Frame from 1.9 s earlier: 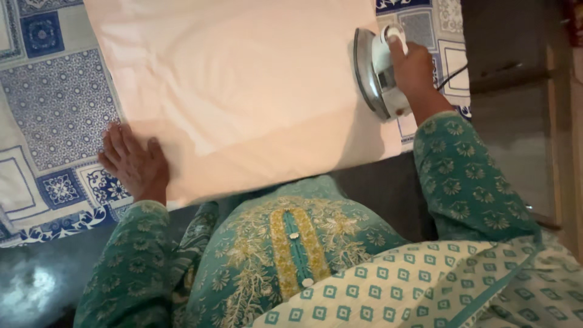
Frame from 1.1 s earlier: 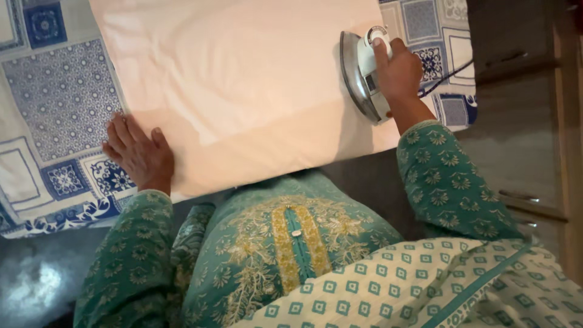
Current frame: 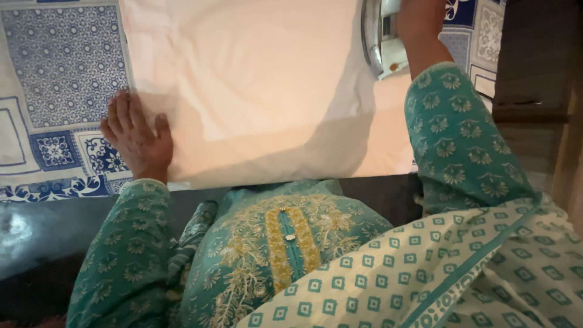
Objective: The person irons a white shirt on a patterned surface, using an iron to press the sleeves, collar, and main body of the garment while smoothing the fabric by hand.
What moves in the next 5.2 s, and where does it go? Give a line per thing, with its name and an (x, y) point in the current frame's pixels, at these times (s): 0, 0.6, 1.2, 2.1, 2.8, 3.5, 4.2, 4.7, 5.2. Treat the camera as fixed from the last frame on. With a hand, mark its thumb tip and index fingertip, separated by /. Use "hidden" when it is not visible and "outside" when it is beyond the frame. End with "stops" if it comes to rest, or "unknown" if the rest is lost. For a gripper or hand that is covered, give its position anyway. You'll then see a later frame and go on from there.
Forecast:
white and steel clothes iron: (384, 35) (378, 93) (397, 61) (350, 128) (364, 107) (344, 78) outside outside outside
white shirt: (260, 91) (260, 91) (260, 91) (237, 111) (221, 118) (226, 78) (198, 25) (175, 10) outside
left hand: (162, 115)/(130, 93) (156, 111)/(124, 91) (143, 103)/(114, 85) (116, 141)/(105, 140) (90, 127)/(86, 134) (90, 96)/(83, 97) outside outside outside
right hand: outside (393, 65)/(399, 73) (417, 25)/(425, 37) (357, 119)/(368, 109) (372, 83)/(385, 83) (346, 48)/(364, 60) outside outside outside

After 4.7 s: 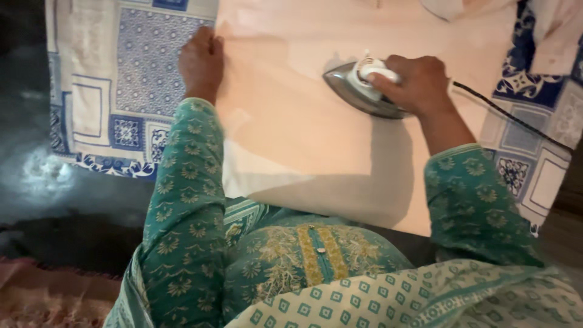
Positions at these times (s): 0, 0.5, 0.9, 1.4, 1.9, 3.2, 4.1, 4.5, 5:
white and steel clothes iron: (368, 87) (284, 61) (265, 65) (261, 103) (305, 79) (318, 144) (315, 151) (325, 110) (320, 147)
white shirt: (342, 114) (367, 79) (352, 79) (351, 124) (388, 129) (411, 225) stops
left hand: (219, 36)/(211, 38) (228, 31)/(220, 31) (216, 143)/(216, 140) (208, 166)/(206, 159) (257, 172)/(245, 164) (232, 152)/(209, 128) (230, 161)/(206, 137) (231, 161)/(207, 137) (233, 162)/(210, 138)
right hand: (371, 78)/(387, 68) (272, 49)/(298, 46) (246, 47)/(274, 44) (242, 72)/(260, 64) (300, 41)/(313, 42) (331, 108)/(329, 130) (332, 117)/(327, 138) (345, 63)/(338, 91) (334, 112)/(331, 130)

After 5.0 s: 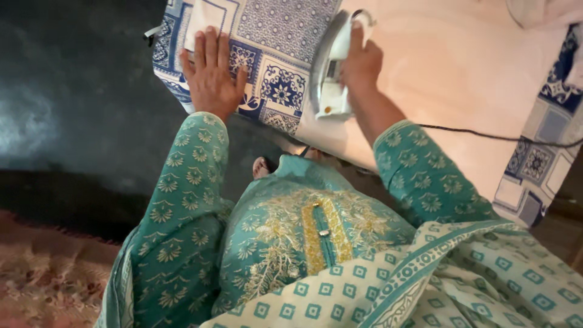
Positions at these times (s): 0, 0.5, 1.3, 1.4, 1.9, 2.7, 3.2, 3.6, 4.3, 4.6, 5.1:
white and steel clothes iron: (335, 66) (335, 80) (367, 104) (367, 91) (378, 54) (371, 108) (348, 112) (341, 89) (473, 168) (472, 177) (453, 156)
white shirt: (433, 77) (433, 77) (433, 77) (433, 77) (433, 77) (433, 77) (433, 77) (433, 77) (433, 77) (403, 138) (398, 135)
left hand: (244, 67)/(223, 34) (243, 69)/(222, 37) (241, 67)/(219, 36) (241, 67)/(219, 35) (244, 68)/(223, 36) (240, 71)/(218, 38) (241, 73)/(220, 40) (239, 69)/(218, 36) (255, 105)/(244, 96) (253, 109)/(243, 110) (256, 99)/(244, 99)
right hand: (358, 21)/(349, 48) (352, 37)/(352, 62) (379, 73)/(377, 96) (381, 55)/(378, 84) (404, 9)/(396, 37) (380, 87)/(388, 99) (353, 106)/(364, 101) (339, 77)/(355, 77) (487, 160)/(490, 154) (501, 166)/(499, 168) (478, 146)/(478, 151)

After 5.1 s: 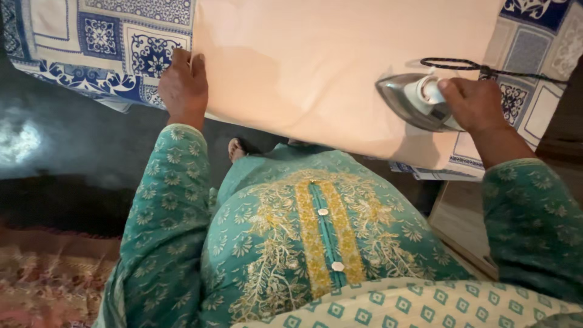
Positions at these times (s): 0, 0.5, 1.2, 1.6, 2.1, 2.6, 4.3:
white and steel clothes iron: (421, 100) (332, 107) (299, 37) (294, 5) outside outside (369, 4)
white shirt: (332, 66) (329, 50) outside outside outside outside (335, 3)
left hand: (201, 58)/(189, 60) (196, 45)/(189, 56) outside outside outside outside outside
right hand: (444, 84)/(447, 91) (334, 102)/(348, 105) (297, 18)/(317, 33) outside/(315, 0) outside outside outside

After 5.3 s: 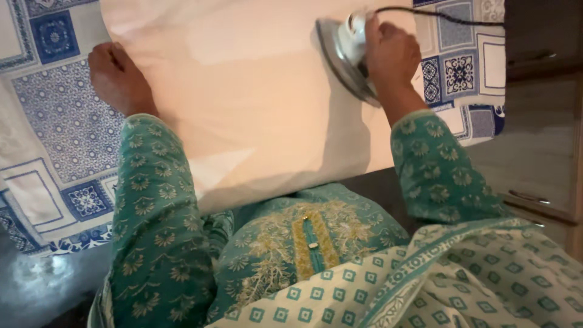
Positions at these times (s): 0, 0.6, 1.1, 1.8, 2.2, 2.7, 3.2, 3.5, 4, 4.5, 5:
white and steel clothes iron: (352, 56) (364, 100) (372, 131) (328, 169) (298, 172) (422, 82) (449, 13) outside (491, 52) (516, 68) (516, 68)
white shirt: (260, 91) (251, 87) (244, 110) (278, 133) (285, 103) (278, 83) (266, 66) (260, 66) (264, 76) (276, 87) (273, 91)
left hand: (116, 43)/(117, 48) (83, 38)/(88, 40) (94, 108)/(93, 101) (167, 188)/(160, 182) (183, 180)/(175, 174) (172, 170)/(163, 166) (163, 168)/(154, 164) (161, 167)/(150, 164) (165, 158)/(156, 159) (161, 120)/(152, 116) (139, 154)/(137, 154)

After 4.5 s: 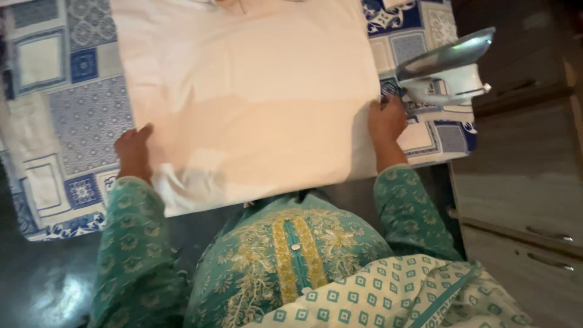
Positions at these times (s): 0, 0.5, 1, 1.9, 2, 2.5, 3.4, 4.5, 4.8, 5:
white and steel clothes iron: (445, 73) (445, 73) (445, 73) (445, 73) (445, 73) (445, 73) (445, 73) (445, 73) (445, 111) (433, 92)
white shirt: (253, 102) (243, 99) (257, 113) (255, 75) (261, 60) (253, 65) (279, 125) (240, 139) (236, 139) (236, 134)
left hand: (151, 131)/(145, 129) (120, 150)/(119, 152) (161, 191)/(147, 194) outside outside outside (177, 194)/(168, 194) (138, 221)/(130, 225) (137, 220)/(128, 224) (129, 209)/(121, 214)
right hand: (377, 102)/(388, 97) (396, 112)/(400, 107) (395, 141)/(401, 136) outside outside outside (409, 158)/(415, 155) (408, 167)/(411, 164) (429, 135)/(438, 122) (426, 119)/(435, 112)

